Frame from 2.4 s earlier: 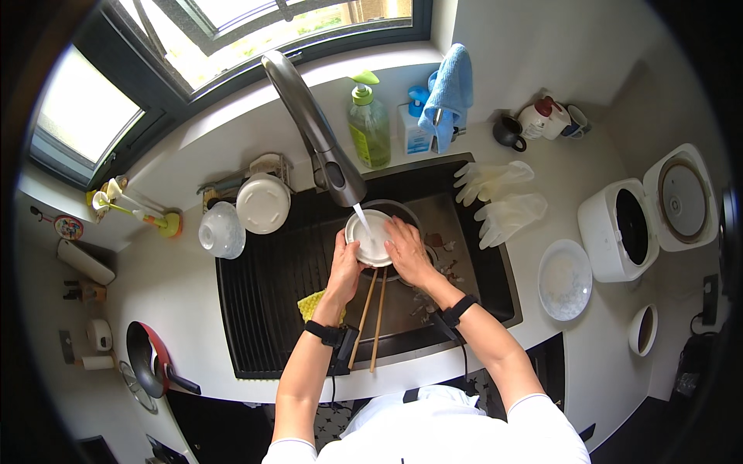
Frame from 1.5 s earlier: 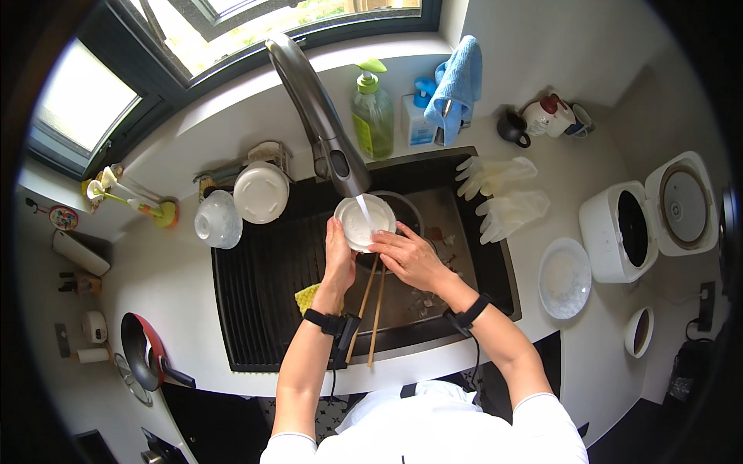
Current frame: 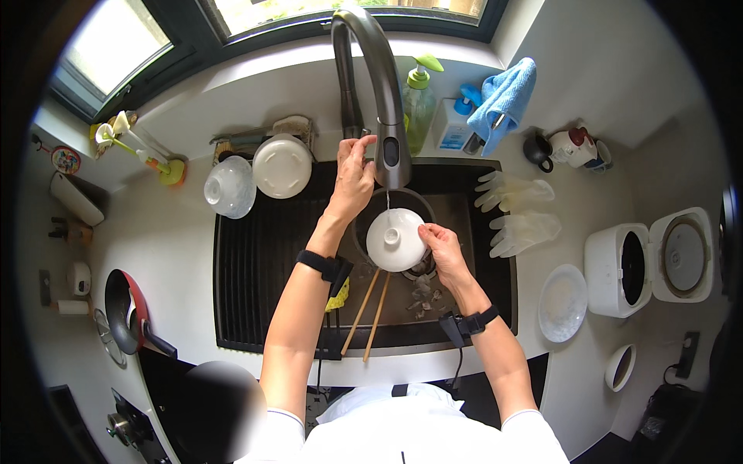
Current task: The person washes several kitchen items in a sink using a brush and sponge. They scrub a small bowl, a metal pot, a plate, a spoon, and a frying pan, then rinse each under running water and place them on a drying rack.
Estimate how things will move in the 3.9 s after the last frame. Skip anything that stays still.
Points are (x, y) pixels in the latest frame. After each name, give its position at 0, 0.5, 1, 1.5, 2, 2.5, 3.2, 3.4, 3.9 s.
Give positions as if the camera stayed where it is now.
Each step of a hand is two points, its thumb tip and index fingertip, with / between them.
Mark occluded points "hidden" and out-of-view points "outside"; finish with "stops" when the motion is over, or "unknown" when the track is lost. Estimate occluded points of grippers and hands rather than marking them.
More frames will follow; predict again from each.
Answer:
small white ceramic lid: (396, 239) (384, 247) (380, 256) (270, 264) (258, 264) (224, 259) (226, 265) stops
pair of long wooden chopsticks: (374, 302) (374, 302) (374, 302) (374, 302) (374, 302) (374, 302) (380, 282) (374, 283) (374, 288)
left hand: (370, 165)/(374, 139) (391, 268)/(371, 205) (365, 274)/(372, 265) (265, 289)/(268, 278) (251, 290)/(251, 280) (227, 285)/(226, 272) (366, 327)/(366, 289) (364, 325)/(366, 290) (339, 295)/(329, 264)
right hand: (419, 227)/(412, 229) (409, 249)/(409, 236) (395, 275)/(392, 267) (421, 267)/(416, 250) (435, 273)/(432, 258) (429, 281)/(428, 267) (409, 290)/(409, 276) (415, 279)/(416, 277) (410, 273)/(408, 251)

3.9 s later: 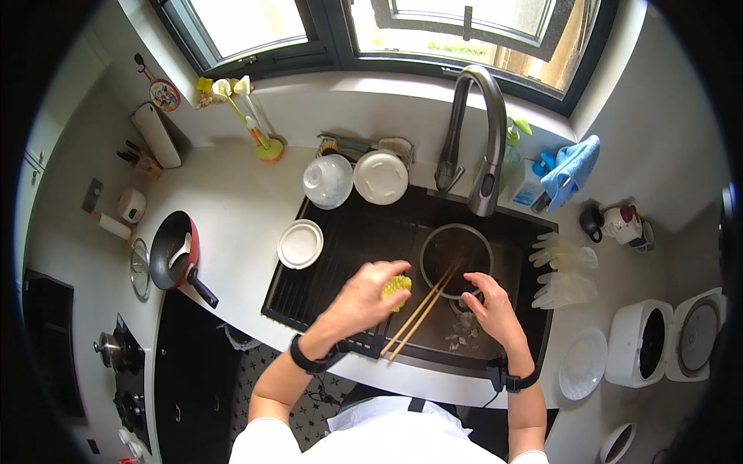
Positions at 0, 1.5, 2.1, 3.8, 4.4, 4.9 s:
black-handled dish brush with yellow bristles: hidden hidden hidden (525, 216) (524, 188) (523, 182)
left hand: (406, 294)/(406, 266) (337, 152)/(321, 148) (325, 125)/(306, 127) (435, 153)/(458, 127) (476, 143)/(516, 120) (476, 141)/(516, 123)
right hand: (467, 296)/(470, 277) (455, 296)/(455, 290) (452, 295)/(451, 289) (528, 243)/(517, 237) (525, 212)/(515, 207) (526, 210)/(516, 204)

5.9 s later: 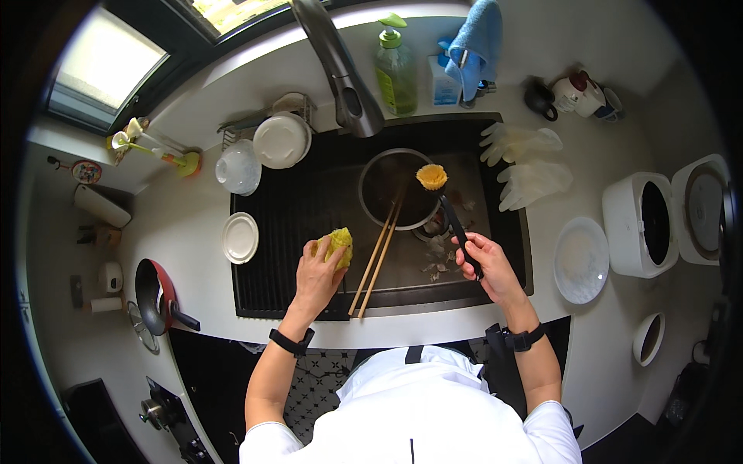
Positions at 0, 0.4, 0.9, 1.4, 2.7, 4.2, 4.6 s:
pair of long wooden chopsticks: (377, 252) (377, 252) (377, 252) (384, 241) (387, 272) (370, 258) (368, 264)
black-handled dish brush with yellow bristles: (453, 218) (458, 220) (461, 222) (464, 220) (451, 225) (456, 229) (482, 225)
yellow sponge cloth: (337, 246) (300, 220) (323, 191) stops
left hand: (342, 273)/(346, 247) (292, 222)/(292, 213) (344, 208)/(339, 183) (380, 272)/(373, 242) (387, 292)/(395, 287) (344, 281)/(371, 259) (337, 290)/(363, 267)
right hand: (467, 242)/(455, 241) (472, 243)/(460, 242) (473, 247)/(462, 245) (471, 240)/(464, 239) (481, 239)/(464, 218) (480, 256)/(462, 236) (503, 247)/(494, 227)

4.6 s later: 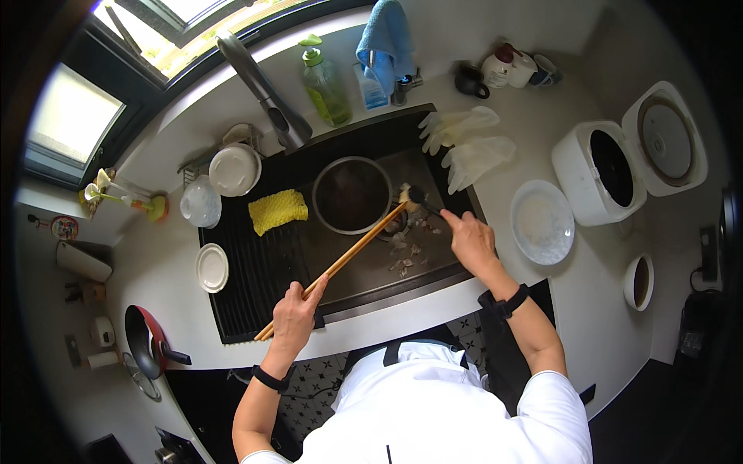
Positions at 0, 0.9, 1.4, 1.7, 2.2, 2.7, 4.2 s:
pair of long wooden chopsticks: (332, 270) (335, 260) (268, 263) (257, 255) (262, 240) stops
black-handled dish brush with yellow bristles: (435, 211) (400, 232) (422, 215) (419, 219) (423, 227) (435, 215) (463, 218)
round metal pot: (352, 195) (352, 195) (352, 195) (352, 195) (352, 195) (352, 196) (343, 213)
left hand: (307, 299)/(326, 272) (312, 295)/(328, 264) (253, 301)/(258, 277) (245, 289)/(244, 265) (251, 278)/(245, 253) (352, 232)/(337, 229) (325, 244)/(325, 238)
right hand: (461, 228)/(448, 211) (442, 243)/(423, 226) (446, 233)/(436, 218) (446, 238)/(436, 222) (448, 245)/(440, 230) (458, 236)/(451, 219) (481, 244)/(478, 226)

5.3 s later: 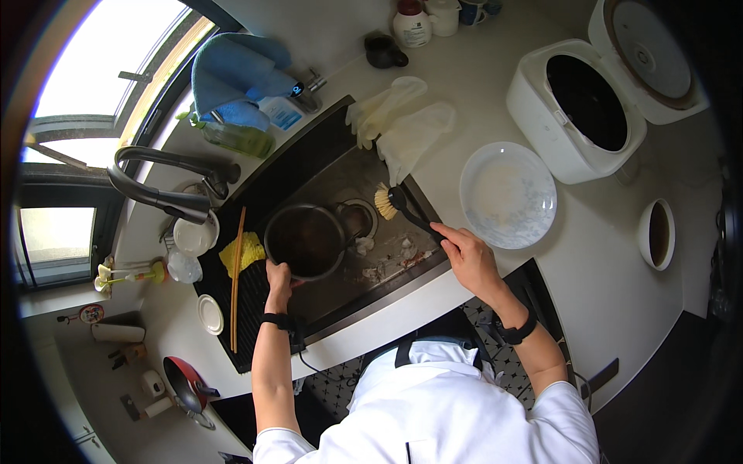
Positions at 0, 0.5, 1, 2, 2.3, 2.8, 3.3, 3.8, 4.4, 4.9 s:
black-handled dish brush with yellow bristles: (418, 222) (409, 226) (410, 224) (350, 219) (334, 259) (335, 269) (338, 232) (339, 273) stops
round metal pot: (304, 242) (307, 228) (316, 205) (311, 234) (318, 245) (317, 245) (316, 245) (313, 245) (303, 242) (307, 245)
left hand: (286, 262)/(281, 250) (281, 244)/(269, 208) (297, 234)/(314, 196) (296, 269)/(269, 232) (298, 274)/(279, 238) (297, 275)/(281, 239) (295, 273)/(278, 238) (294, 274)/(275, 237) (286, 272)/(262, 236) (288, 272)/(263, 237)
right hand: (445, 244)/(435, 224) (436, 246)/(427, 227) (437, 246)/(427, 227) (375, 242)/(362, 230) (352, 262)/(333, 252) (352, 271)/(341, 261) (357, 252)/(343, 237) (354, 277)/(336, 264) (353, 286)/(336, 271) (360, 279)/(344, 268)

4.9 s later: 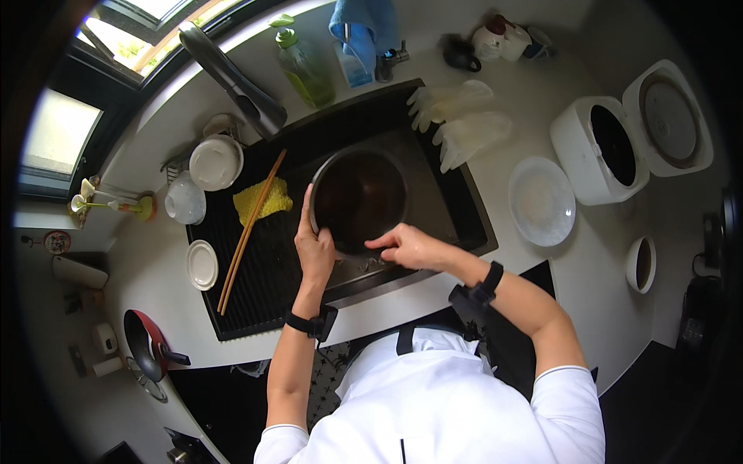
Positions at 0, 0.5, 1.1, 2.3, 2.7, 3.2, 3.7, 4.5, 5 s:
black-handled dish brush with yellow bristles: (369, 245) (404, 180) (394, 230) (364, 184) (357, 202) (390, 169) (406, 174) (410, 143) (371, 168)
round metal pot: (359, 201) (365, 208) (359, 199) (364, 196) (362, 196) (358, 196) (352, 192) (376, 217) (367, 201)
left hand: (321, 228)/(308, 182) (323, 229)/(317, 182) (320, 224)/(310, 181) (334, 230)/(317, 191) (332, 227)/(316, 187) (333, 230)/(315, 189) (326, 227)/(305, 190) (325, 213)/(327, 200) (339, 234)/(335, 207)
right hand: (393, 251)/(376, 238) (414, 195)/(412, 192) (402, 228)/(398, 225) (368, 183)/(364, 187) (368, 207)/(356, 197) (404, 201)/(390, 168) (416, 189)/(414, 172) (418, 186)/(422, 166) (397, 193)/(391, 171)

